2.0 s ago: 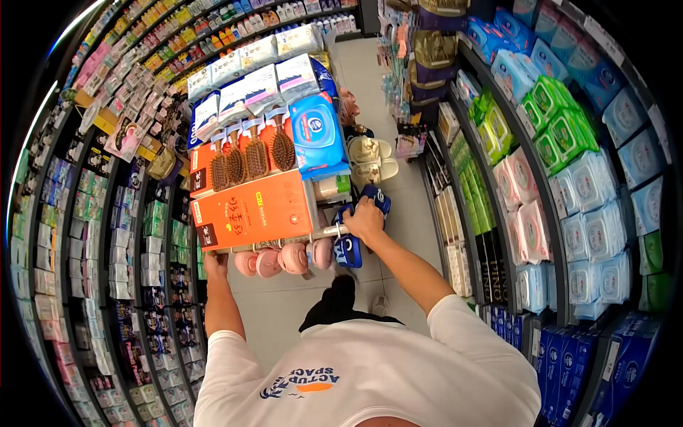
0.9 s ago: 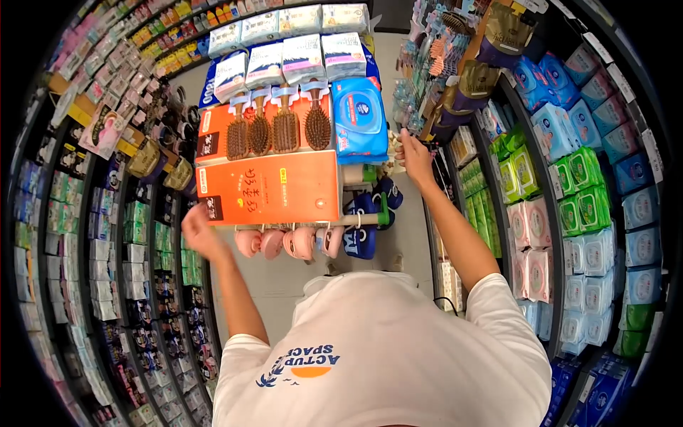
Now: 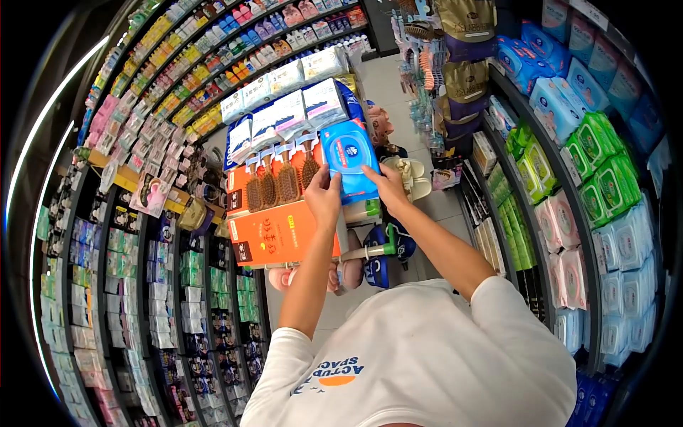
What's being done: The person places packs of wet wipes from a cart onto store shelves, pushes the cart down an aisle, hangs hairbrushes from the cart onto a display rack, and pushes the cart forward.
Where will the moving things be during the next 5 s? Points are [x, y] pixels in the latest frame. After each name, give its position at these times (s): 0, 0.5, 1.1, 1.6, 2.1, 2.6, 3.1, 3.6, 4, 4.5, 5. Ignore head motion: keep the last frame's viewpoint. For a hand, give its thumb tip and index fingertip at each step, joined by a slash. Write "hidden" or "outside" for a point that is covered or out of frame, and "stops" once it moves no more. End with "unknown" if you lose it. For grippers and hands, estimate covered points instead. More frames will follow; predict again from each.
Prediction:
bright blue wet wipes pack: [350, 159] [358, 139] [364, 161] [427, 184] [440, 199] [422, 190] [454, 163] [531, 56] [535, 42] [529, 44] [533, 53]
left hand: [337, 174]/[328, 165] [347, 170]/[322, 145] [322, 188]/[342, 168] [362, 162]/[395, 167] [371, 173]/[408, 156] [356, 154]/[393, 154] [397, 142]/[424, 150] [517, 65]/[526, 69] [543, 60]/[531, 55] [544, 69]/[525, 51] [533, 65]/[529, 52]
right hand: [365, 169]/[363, 172] [379, 169]/[376, 149] [377, 126]/[413, 113] [457, 161]/[474, 176] [504, 193]/[482, 189] [466, 196]/[462, 182] [496, 144]/[489, 156] [526, 27]/[537, 33] [518, 21]/[525, 9] [518, 26]/[519, 20] [520, 38]/[524, 25]

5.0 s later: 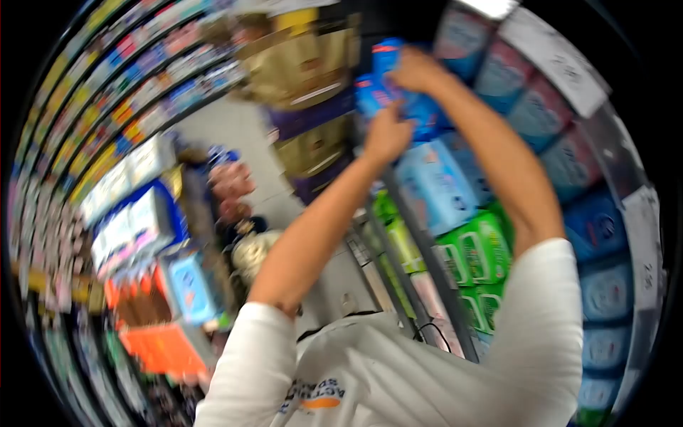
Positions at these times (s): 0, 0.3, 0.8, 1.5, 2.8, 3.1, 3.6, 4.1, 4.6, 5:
loaded shopping cart: [171, 280] [171, 280] [172, 292] [171, 296] [170, 284] stops
light blue baby wipes pack: [192, 287] [192, 287] [192, 287] [192, 287] [215, 295] [255, 289] [413, 194] [475, 147] [472, 148] [464, 154]
left hand: [406, 123]/[403, 100] [379, 200]/[381, 189] [231, 395]/[229, 389] [201, 374]/[195, 363] [207, 310]/[202, 302] [242, 303]/[235, 288] [401, 241]/[372, 181] [464, 187]/[437, 136] [468, 175]/[450, 148] [458, 167]/[464, 161]
right hand: [393, 77]/[406, 53] [297, 111]/[304, 88] [238, 350]/[240, 341] [230, 351]/[231, 344] [212, 304]/[219, 298] [249, 299]/[262, 292] [403, 226]/[466, 164] [471, 180]/[511, 134] [473, 159]/[495, 117] [467, 135]/[480, 96]

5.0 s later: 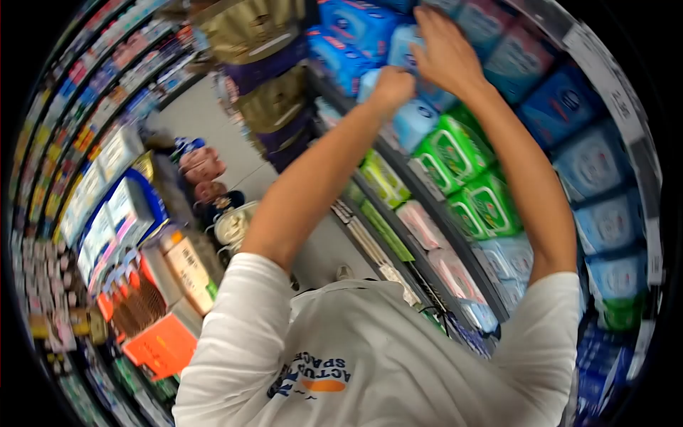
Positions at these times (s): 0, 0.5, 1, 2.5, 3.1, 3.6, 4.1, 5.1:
loaded shopping cart: [160, 278] [160, 278] [163, 292] [162, 282] [162, 281] [149, 254] [138, 227] [125, 186]
left hand: [417, 80]/[422, 76] [328, 132]/[331, 129] [262, 389]/[263, 385] [149, 370]/[151, 364] [153, 362]/[150, 356] [138, 335]/[139, 331] [125, 305]/[128, 301] [104, 253]/[105, 252]
right hand: [417, 42]/[421, 8] [192, 120]/[188, 104] [244, 309]/[239, 300] [238, 314]/[238, 312] [230, 299]/[228, 290] [205, 258]/[206, 246] [183, 212]/[184, 202] [157, 167]/[163, 161]

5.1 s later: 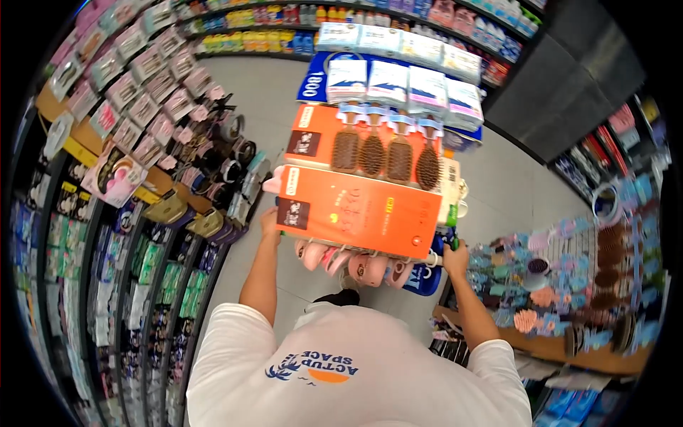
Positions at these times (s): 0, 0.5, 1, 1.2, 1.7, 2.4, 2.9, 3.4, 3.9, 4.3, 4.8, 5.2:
loaded shopping cart: [379, 171] [389, 137] [398, 109] [404, 107] [415, 98] [405, 82] [399, 66] [398, 61] [414, 62] [424, 63] [443, 72] [451, 77]
left hand: [281, 206]/[284, 207] [306, 168]/[309, 171] [326, 153]/[330, 157] [340, 151]/[345, 155] [364, 149]/[367, 152] [369, 134]/[368, 139] [373, 116]/[372, 124] [385, 118]/[384, 123] [420, 116]/[418, 120] [439, 123]/[435, 127] [474, 130]/[471, 135] [490, 138]/[486, 142]
right hand: [448, 245]/[455, 245] [449, 195]/[453, 197] [461, 162]/[463, 162] [465, 152]/[466, 152] [475, 133]/[474, 132] [468, 112]/[469, 114] [462, 90]/[464, 94] [460, 80]/[462, 83] [465, 73]/[467, 77] [468, 71]/[469, 74] [472, 70]/[473, 74] [474, 71]/[474, 73]

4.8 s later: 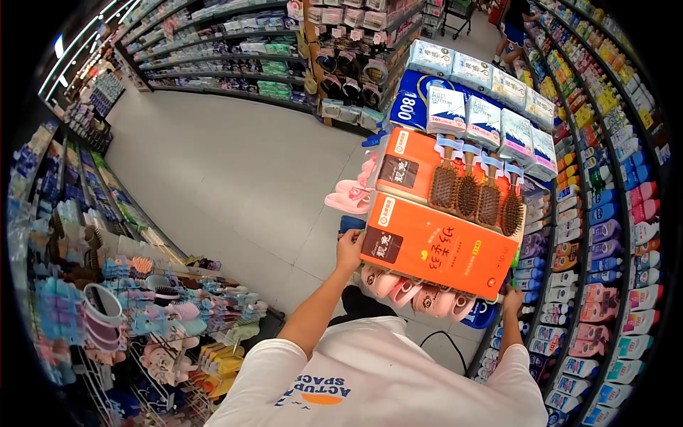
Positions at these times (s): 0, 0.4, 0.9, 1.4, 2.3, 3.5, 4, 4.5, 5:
loaded shopping cart: [459, 205] [454, 214] [464, 221] [475, 234] [442, 246] [434, 246] [431, 242] [438, 240] [424, 228]
left hand: [363, 232]/[361, 233] [357, 258]/[355, 258] [360, 297]/[359, 294] [405, 326]/[402, 321] [400, 356]/[397, 355] [417, 354]/[412, 350] [415, 351]/[414, 349] [421, 351]/[424, 348] [409, 341]/[411, 339]
right hand: [509, 284]/[505, 288] [509, 289]/[507, 291] [524, 287]/[522, 287] [535, 268]/[533, 264] [516, 235]/[513, 240] [503, 207]/[500, 209] [505, 204]/[502, 208] [510, 205]/[507, 210] [505, 198]/[504, 203]

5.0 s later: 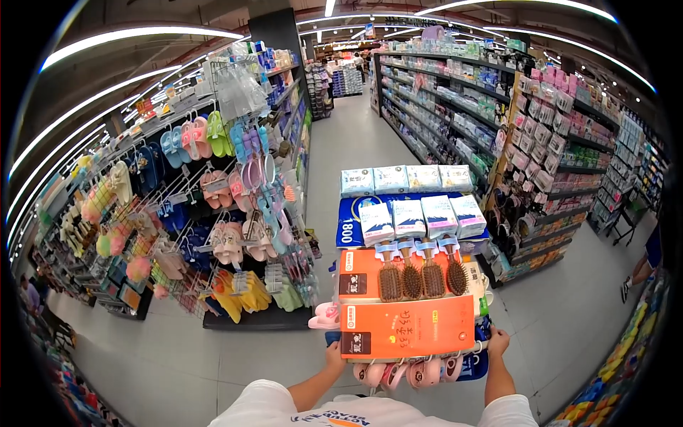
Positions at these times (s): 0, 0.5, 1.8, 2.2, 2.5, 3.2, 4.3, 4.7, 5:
loaded shopping cart: [411, 283] [425, 267] [420, 237] [418, 229] [419, 229] [415, 239] [414, 219] stops
rectangular wooden hairbrush: [390, 279] [390, 279] [390, 279] [390, 279] [390, 279] [390, 279] [385, 232] [398, 233] [384, 239]
left hand: [342, 340]/[345, 346] [361, 323]/[366, 329] [360, 282]/[363, 286] [357, 275]/[360, 277] [356, 279]/[358, 281] [363, 281]/[365, 282] [399, 216]/[384, 214] [398, 205]/[394, 209] [392, 221]/[381, 214]
right hand: [494, 326]/[492, 333] [503, 298]/[503, 306] [494, 272]/[497, 282] [490, 266]/[492, 277] [492, 267]/[493, 274] [490, 258]/[491, 265] [394, 203]/[401, 197] [396, 201]/[402, 198] [390, 200]/[397, 194]

